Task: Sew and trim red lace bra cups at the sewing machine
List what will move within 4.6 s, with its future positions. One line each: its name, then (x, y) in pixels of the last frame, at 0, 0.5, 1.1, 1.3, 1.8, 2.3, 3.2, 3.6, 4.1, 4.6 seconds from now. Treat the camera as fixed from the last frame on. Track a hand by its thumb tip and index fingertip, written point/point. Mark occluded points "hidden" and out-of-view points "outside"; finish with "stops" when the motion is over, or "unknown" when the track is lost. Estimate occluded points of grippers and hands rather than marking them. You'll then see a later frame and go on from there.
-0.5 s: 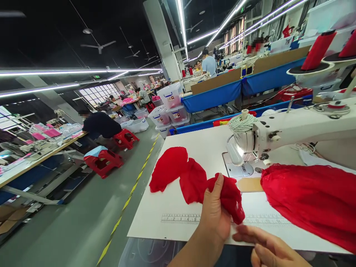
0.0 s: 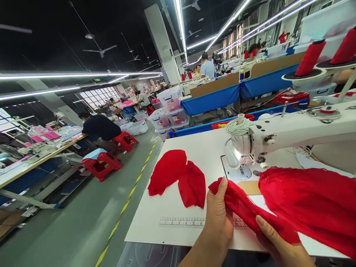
red lace bra cup: (250, 210) (253, 220) (243, 205) (242, 202) (241, 201) (243, 197) (245, 198) (243, 197) stops
left hand: (226, 178)/(225, 187) (221, 174)/(220, 182) (221, 173)/(218, 178) (220, 173)/(217, 178) (215, 170)/(215, 176) (224, 177)/(224, 178) (226, 182)/(224, 181) (227, 183)/(225, 181) (223, 183)/(223, 182) (224, 184)/(228, 182)
right hand: (253, 216)/(246, 210) (249, 229)/(248, 219) (255, 211)/(260, 239) (249, 214)/(248, 228) (260, 216)/(266, 237) unknown

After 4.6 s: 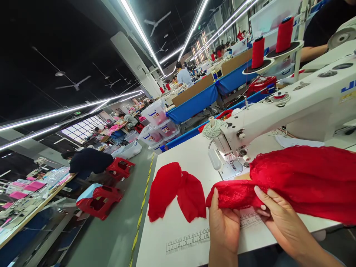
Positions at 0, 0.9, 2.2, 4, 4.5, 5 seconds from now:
red lace bra cup: (235, 195) (240, 216) (234, 208) (245, 230) (245, 238) (245, 238)
left hand: (217, 189)/(220, 185) (226, 215)/(217, 209) (231, 188)/(232, 190) (239, 203)/(231, 203) (242, 204)/(241, 205) (240, 202)/(240, 204)

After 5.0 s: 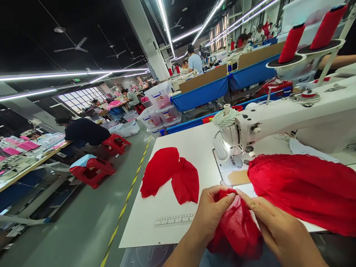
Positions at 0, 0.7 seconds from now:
right hand: (257, 215)/(236, 192) (250, 204)/(237, 193)

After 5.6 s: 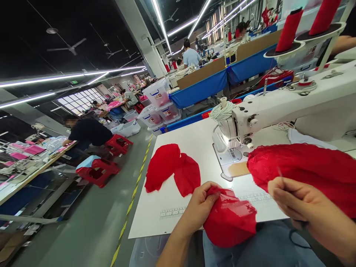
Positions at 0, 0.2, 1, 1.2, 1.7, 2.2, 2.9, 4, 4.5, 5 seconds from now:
red lace bra cup: (229, 219) (227, 213) (232, 208) (231, 212) (234, 219) (231, 191) (237, 221) (243, 202) (242, 209) (235, 206)
small scissors: (290, 208) (289, 205) (285, 195) (284, 194) (246, 205) (262, 194) (264, 193) (268, 194) (264, 189) (264, 181)
left hand: (225, 191)/(225, 197) (216, 180)/(217, 184) (253, 240)/(243, 236) (223, 198)/(222, 205) (238, 207)/(231, 214) (207, 188)/(209, 185) (210, 200)/(231, 205) (230, 183)/(237, 191) (231, 180)/(233, 186) (240, 181)/(236, 184)

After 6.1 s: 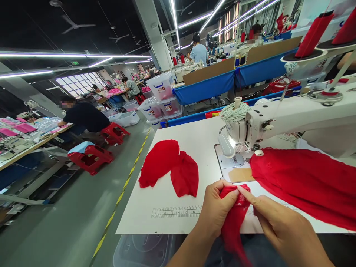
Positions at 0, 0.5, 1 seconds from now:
right hand: (258, 209)/(237, 189) (250, 204)/(236, 193) (256, 210)/(238, 192)

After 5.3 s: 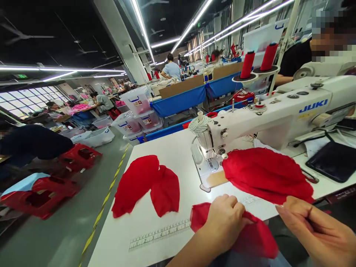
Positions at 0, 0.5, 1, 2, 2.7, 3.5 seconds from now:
red lace bra cup: (248, 234) (192, 220) (211, 220) (208, 223) (217, 225) (213, 223)
left hand: (254, 227)/(242, 218) (200, 195)/(198, 207) (213, 197)/(215, 200) (181, 217)/(188, 207) (207, 202)/(206, 201) (202, 199)/(207, 202)

